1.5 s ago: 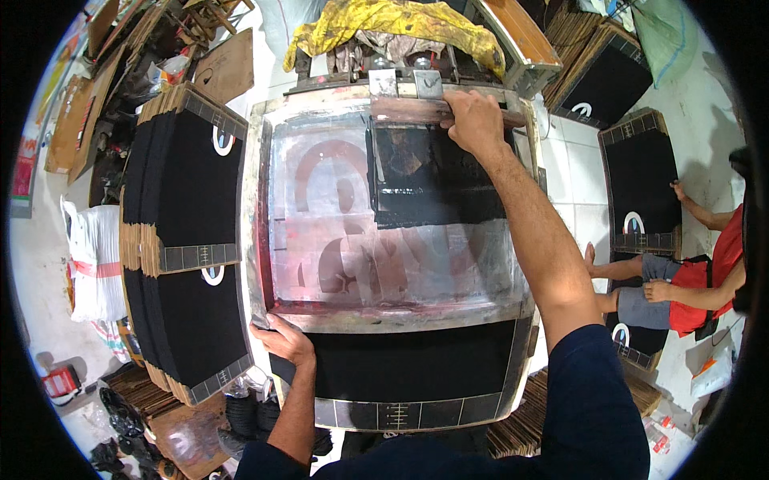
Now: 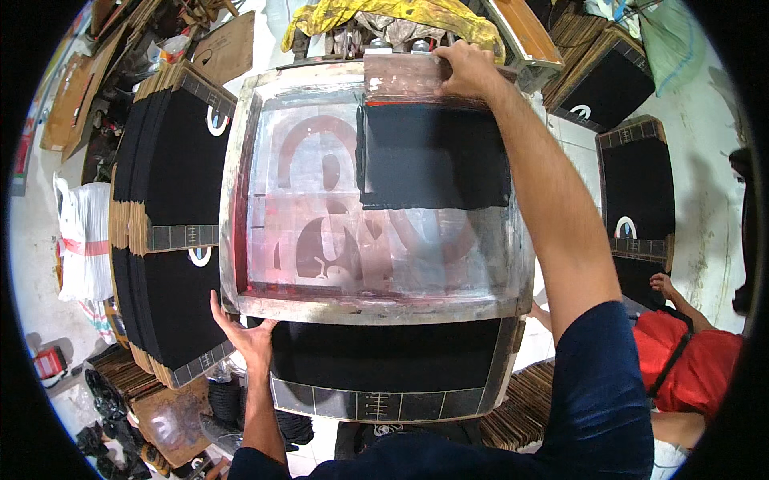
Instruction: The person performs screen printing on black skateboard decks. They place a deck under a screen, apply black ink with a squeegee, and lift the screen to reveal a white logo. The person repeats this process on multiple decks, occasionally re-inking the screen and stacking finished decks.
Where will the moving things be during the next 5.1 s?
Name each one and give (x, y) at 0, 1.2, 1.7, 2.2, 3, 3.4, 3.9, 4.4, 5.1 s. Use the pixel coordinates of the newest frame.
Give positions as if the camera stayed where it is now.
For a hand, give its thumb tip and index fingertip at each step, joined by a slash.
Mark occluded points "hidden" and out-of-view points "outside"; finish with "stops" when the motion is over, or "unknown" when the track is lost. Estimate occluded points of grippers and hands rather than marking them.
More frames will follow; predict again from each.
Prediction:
wooden screen printing frame: (375, 198) outside outside outside outside outside outside (381, 206) (375, 196)
board with black printed fabric: (387, 362) (419, 251) (633, 281) stops
board with black printed fabric: (186, 306) (186, 306) (223, 285) (125, 305) (381, 277) (384, 263) (387, 254) (386, 362) (386, 362)
left hand: (282, 313)/(214, 291) (312, 384)/(308, 378) (162, 371)/(161, 370) (113, 456)/(119, 450) (272, 371)/(259, 380) (270, 359)/(253, 373) (276, 348)/(250, 343) (212, 293)/(245, 275) (249, 304)/(233, 306)

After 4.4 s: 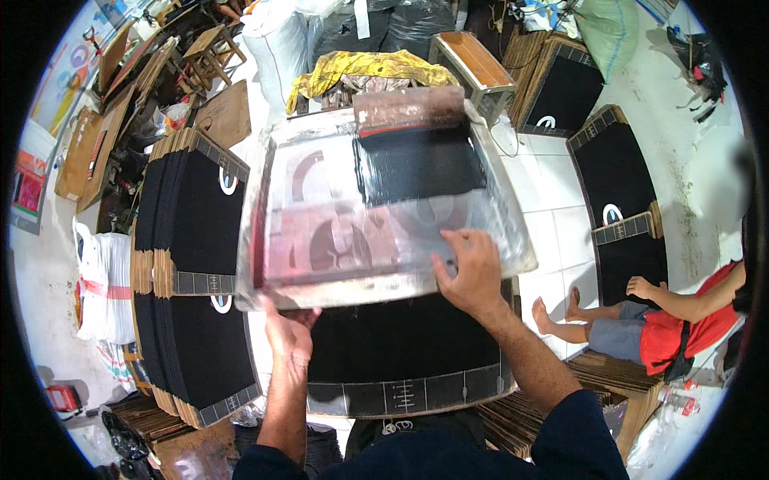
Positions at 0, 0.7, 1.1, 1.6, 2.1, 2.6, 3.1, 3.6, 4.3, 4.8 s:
wooden screen printing frame: (382, 206) (377, 223) (374, 221) (381, 216) (381, 220) (379, 222) (378, 221) (379, 218) stops
wooden squeegee: (408, 110) (404, 126) (400, 148) (419, 170) (419, 156) (412, 131) (425, 201) (427, 203) (419, 166) (410, 123)
left hand: (256, 292)/(281, 283) (281, 318)/(265, 325) (281, 318)/(265, 323) (279, 315)/(260, 318) (281, 316)/(261, 318) (282, 318)/(262, 320) (289, 313)/(263, 318) (318, 316)/(259, 304) stops
right hand: (438, 257)/(448, 234) (407, 138)/(407, 121) (399, 165)/(394, 151) (418, 179)/(414, 173) (423, 172)/(419, 156) (418, 141)/(412, 129) (434, 216)/(426, 202) (436, 211)/(427, 201) (427, 171)/(421, 153) (442, 181)/(445, 156)

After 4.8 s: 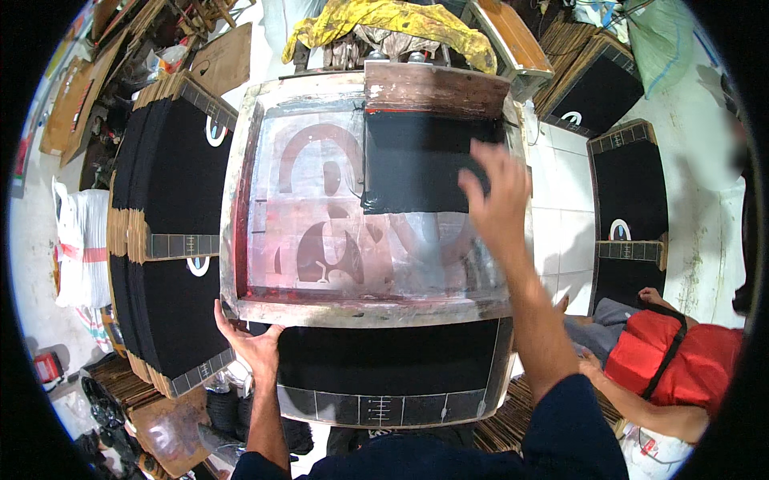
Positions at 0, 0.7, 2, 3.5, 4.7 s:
wooden screen printing frame: (373, 202) (332, 1) (410, 199) (382, 222) (270, 234)

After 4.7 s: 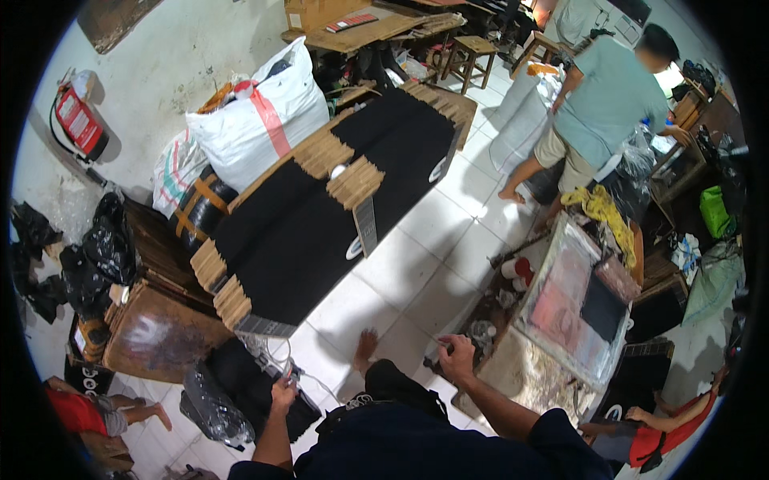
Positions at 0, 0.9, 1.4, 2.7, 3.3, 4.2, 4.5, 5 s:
bundle of fabric-covered boards: (408, 162) (408, 162) (408, 164) (408, 168) (417, 183) (425, 182) (430, 192) (423, 191)
left hand: (295, 381)/(291, 379) (340, 196)/(323, 201) (341, 187)/(322, 199) (342, 205)/(325, 213) (354, 205)/(337, 213) (367, 214)/(349, 222) (368, 215)/(351, 224) (353, 206)/(336, 215)
right hand: (441, 348)/(441, 341) (490, 190)/(487, 182) (457, 136)/(449, 125) (458, 121)/(454, 116) (460, 128)/(465, 138) (468, 114)/(465, 128) (476, 131)/(478, 141) (467, 136)/(474, 144)

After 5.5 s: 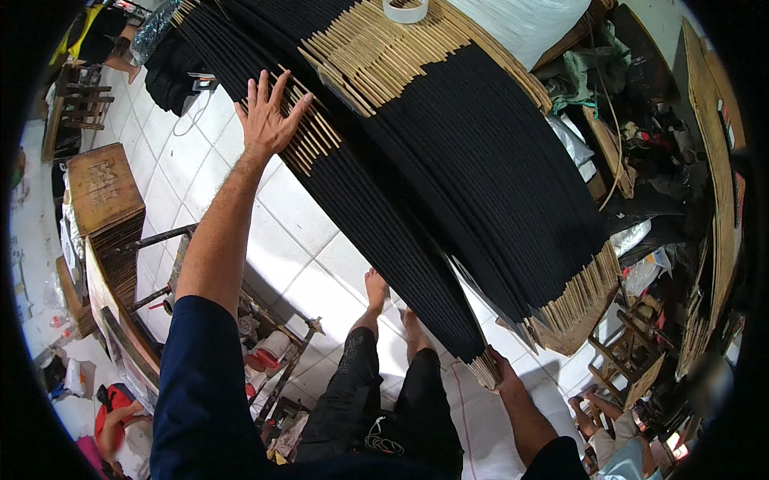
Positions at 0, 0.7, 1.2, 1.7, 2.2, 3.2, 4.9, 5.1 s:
bundle of fabric-covered boards: (384, 246) (393, 258) (404, 306) (394, 312) (312, 312) (166, 215) (167, 241) (167, 241)
bundle of fabric-covered boards: (228, 54) (228, 54) (228, 54) (228, 54) (228, 54) (228, 54) (202, 38) (211, 51)
right hand: (489, 344)/(477, 354) (504, 364)/(491, 371) (494, 390)/(480, 398) (490, 391)/(487, 396) (464, 362)/(469, 369) (228, 285)/(219, 303) (335, 151)/(343, 139) (273, 81)/(289, 53)

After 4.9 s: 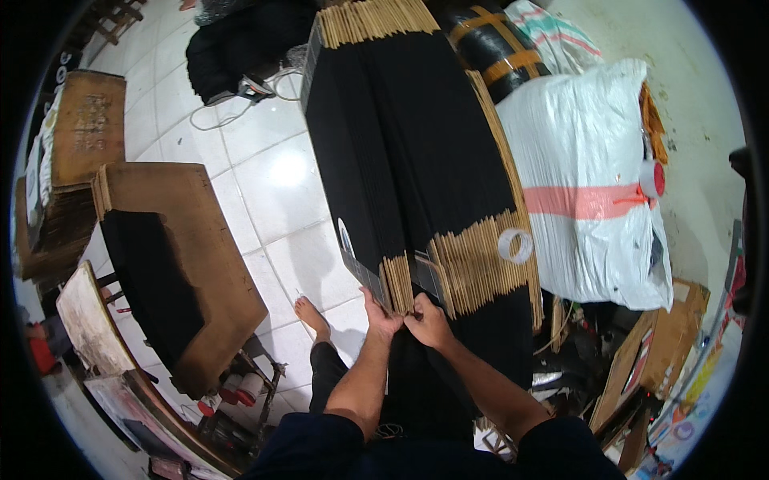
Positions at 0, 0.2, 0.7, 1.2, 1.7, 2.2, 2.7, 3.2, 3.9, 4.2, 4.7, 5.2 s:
wooden screen printing frame: (144, 426) (144, 426) (144, 426) (144, 426) (144, 426) (144, 426) (144, 426) (144, 426) (148, 418) (157, 387) (156, 386) (129, 425)
bundle of fabric-covered boards: (354, 168) (340, 167) (199, 248) (135, 300) (125, 313) (65, 246) (65, 246) (65, 246) hidden hidden hidden hidden
left hand: (362, 286)/(396, 281) (362, 279)/(392, 276) (277, 300)/(293, 301) (291, 345)/(310, 335) (248, 383)/(250, 366) (277, 310)/(282, 307) (98, 172)/(103, 165) (82, 192)/(86, 185) (111, 337)/(121, 344) (90, 294)/(105, 284) (83, 287)/(93, 276) (89, 353)/(93, 349)
right hand: (407, 314)/(414, 306) (386, 239)/(406, 211) (292, 164)/(331, 146) (208, 238)/(219, 209) (164, 276)/(178, 244) (187, 114)/(193, 106) (120, 66)/(122, 65) (65, 146)/(69, 145) (106, 303)/(111, 300) (147, 310)/(153, 315) (142, 292)/(157, 308) (106, 359)/(112, 374)

